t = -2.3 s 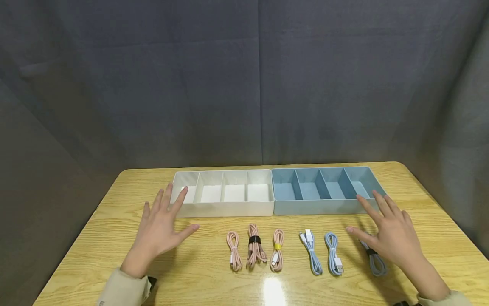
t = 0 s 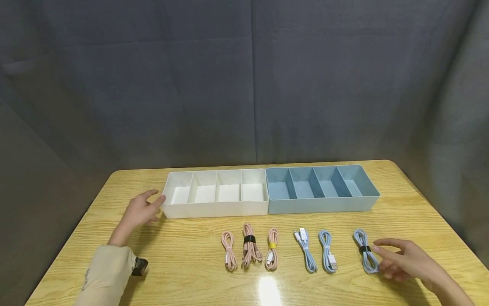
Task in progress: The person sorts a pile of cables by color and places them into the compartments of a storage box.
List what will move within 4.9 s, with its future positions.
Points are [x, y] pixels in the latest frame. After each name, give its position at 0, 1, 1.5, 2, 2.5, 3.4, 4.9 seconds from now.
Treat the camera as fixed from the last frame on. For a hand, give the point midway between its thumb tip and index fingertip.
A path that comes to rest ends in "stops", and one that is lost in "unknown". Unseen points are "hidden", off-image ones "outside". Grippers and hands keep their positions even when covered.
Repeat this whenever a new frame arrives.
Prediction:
blue coiled cable with black strap: [365, 251] [363, 249] [363, 242] [363, 235] [360, 226] [352, 207] [324, 185]
right hand: [369, 240] [360, 253] [359, 247] [359, 239] [356, 231] [349, 213] [325, 191]

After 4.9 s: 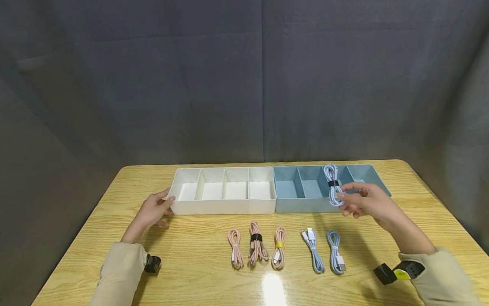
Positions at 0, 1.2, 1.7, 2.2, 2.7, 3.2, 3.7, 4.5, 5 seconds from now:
blue coiled cable with black strap: [333, 184] [307, 177] [279, 189] stops
right hand: [334, 190] [307, 181] [302, 184] [309, 188] [313, 192] [317, 197] [321, 202] [326, 218] [331, 222]

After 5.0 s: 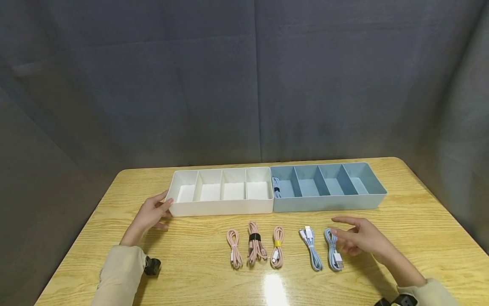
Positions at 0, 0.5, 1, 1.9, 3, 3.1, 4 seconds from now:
light blue coiled USB cable: [333, 250] [333, 250] [333, 250] [335, 251] [333, 235] [333, 232] [330, 211]
right hand: [328, 220] [326, 226] [325, 232] [326, 233] [327, 217] [327, 215] [325, 196]

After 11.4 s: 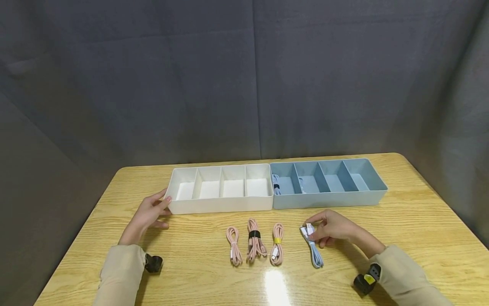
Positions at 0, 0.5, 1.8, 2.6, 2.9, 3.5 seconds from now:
light blue cable with white plugs: [313, 245] [314, 245] [319, 237] [325, 225] [327, 217] [329, 204]
right hand: [303, 226] [304, 227] [311, 219] [317, 207] [319, 200] [323, 189]

